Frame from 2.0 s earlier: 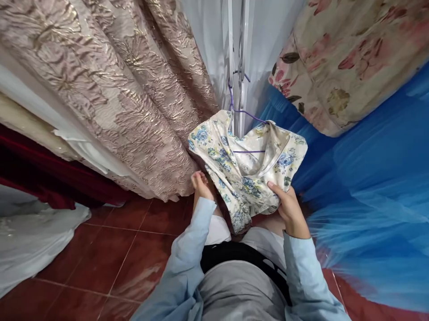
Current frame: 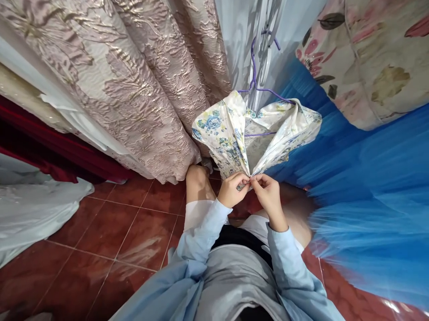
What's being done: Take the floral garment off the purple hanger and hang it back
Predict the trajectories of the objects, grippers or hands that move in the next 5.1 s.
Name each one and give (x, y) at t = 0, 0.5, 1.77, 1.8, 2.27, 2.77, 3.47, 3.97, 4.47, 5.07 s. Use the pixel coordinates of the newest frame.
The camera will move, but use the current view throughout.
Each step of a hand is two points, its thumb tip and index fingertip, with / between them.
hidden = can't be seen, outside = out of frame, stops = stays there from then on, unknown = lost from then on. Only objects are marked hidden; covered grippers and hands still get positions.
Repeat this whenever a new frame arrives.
white garment with blue floral print: (251, 143) (253, 142) (248, 143) (248, 143) (242, 140) (258, 143) (278, 131) (264, 153) (265, 195) (246, 160)
left hand: (246, 184)/(248, 185) (252, 183)/(252, 182) (248, 117)/(246, 120) (249, 117)/(246, 119) (179, 79)/(183, 87) (205, 146)/(208, 149) (269, 147)/(270, 151) (277, 185)/(276, 184) (245, 187)/(235, 190) (195, 151)/(189, 161)
right hand: (251, 179)/(250, 184) (253, 179)/(253, 190) (244, 126)/(249, 136) (243, 128)/(248, 137) (237, 157)/(239, 163) (240, 166)/(239, 156) (248, 169)/(243, 165) (246, 188)/(245, 189) (281, 179)/(283, 179) (271, 124)/(275, 129)

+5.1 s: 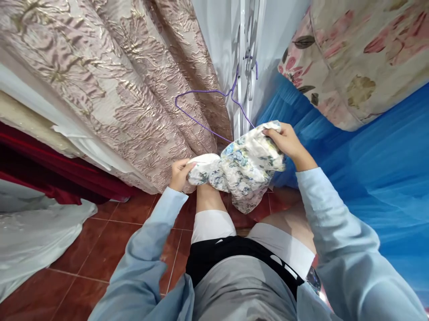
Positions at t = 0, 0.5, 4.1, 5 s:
white garment with blue floral print: (245, 167) (238, 153) (246, 159) (248, 156)
left hand: (196, 163)/(191, 173) (187, 138)/(188, 138) (228, 181)/(226, 174) (239, 190)/(235, 185)
right hand: (263, 132)/(268, 136) (260, 125)/(264, 128) (266, 231)/(254, 221) (244, 190)/(247, 196)

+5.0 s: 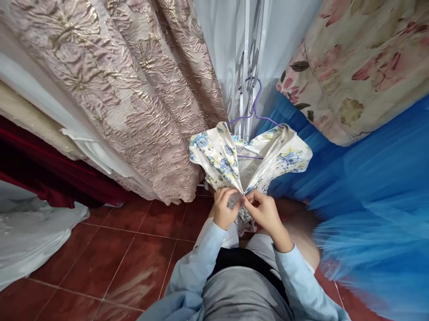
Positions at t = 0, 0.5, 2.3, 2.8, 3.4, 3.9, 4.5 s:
white garment with blue floral print: (248, 165) (250, 168) (246, 190) (259, 227) (272, 190) (249, 187) (238, 167)
left hand: (239, 198)/(235, 193) (254, 201)/(249, 209) (218, 167)/(221, 171) (259, 206)/(264, 208) (255, 221)/(248, 214) (209, 199)/(200, 201) (194, 126)/(200, 124)
right hand: (244, 199)/(247, 205) (259, 138)/(258, 140) (223, 183)/(225, 169) (261, 213)/(253, 209) (272, 146)/(271, 138) (257, 149)/(256, 143) (264, 137)/(264, 148)

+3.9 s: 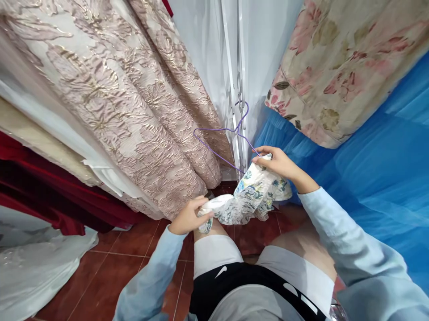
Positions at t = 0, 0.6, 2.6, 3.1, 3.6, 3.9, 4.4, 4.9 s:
white garment with blue floral print: (249, 196) (238, 178) (223, 185) (229, 190) (235, 184) (243, 177) (251, 178) (250, 178)
purple wire hanger: (228, 147) (228, 147) hidden (237, 148) stops
left hand: (213, 211)/(204, 214) (194, 144)/(200, 142) unknown
right hand: (253, 160)/(252, 154) (257, 148)/(259, 158) (237, 264)/(232, 243) (229, 202)/(241, 207) (243, 207)/(252, 214) (250, 213)/(259, 222) (261, 214)/(272, 224) (258, 214)/(268, 223)

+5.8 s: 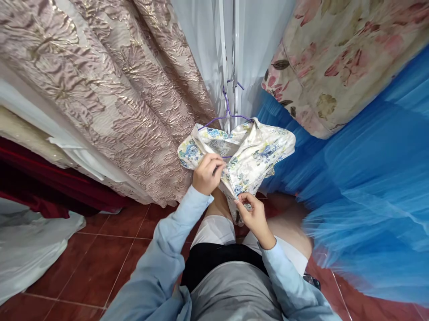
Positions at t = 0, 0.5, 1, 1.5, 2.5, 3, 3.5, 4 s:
white garment with blue floral print: (238, 163) (238, 167) (233, 164) (229, 157) (251, 223) (253, 184) (239, 172) (221, 156)
left hand: (224, 165)/(225, 166) (233, 136)/(231, 137) (226, 141)/(230, 137) (172, 116)/(165, 117) (253, 209)/(253, 196) (226, 195)/(228, 196) (201, 186)/(200, 188) (173, 126)/(175, 123)
right hand: (237, 200)/(237, 203) (245, 190)/(246, 191) (229, 144)/(232, 155) (226, 169)/(232, 177) (255, 200)/(252, 201) (280, 131)/(277, 133) (238, 120)/(244, 128) (241, 121)/(246, 128)

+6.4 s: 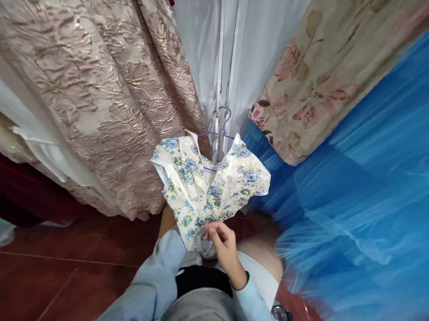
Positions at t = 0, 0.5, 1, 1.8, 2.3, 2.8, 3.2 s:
white garment with blue floral print: (208, 190) (213, 189) (220, 191) (236, 180) (230, 175) (229, 166) (221, 174)
right hand: (210, 228)/(204, 230) (220, 212)/(220, 213) (211, 203)/(212, 207) (224, 211)/(224, 211) (216, 213)/(220, 220) (226, 226)/(232, 233) (236, 208)/(236, 209)

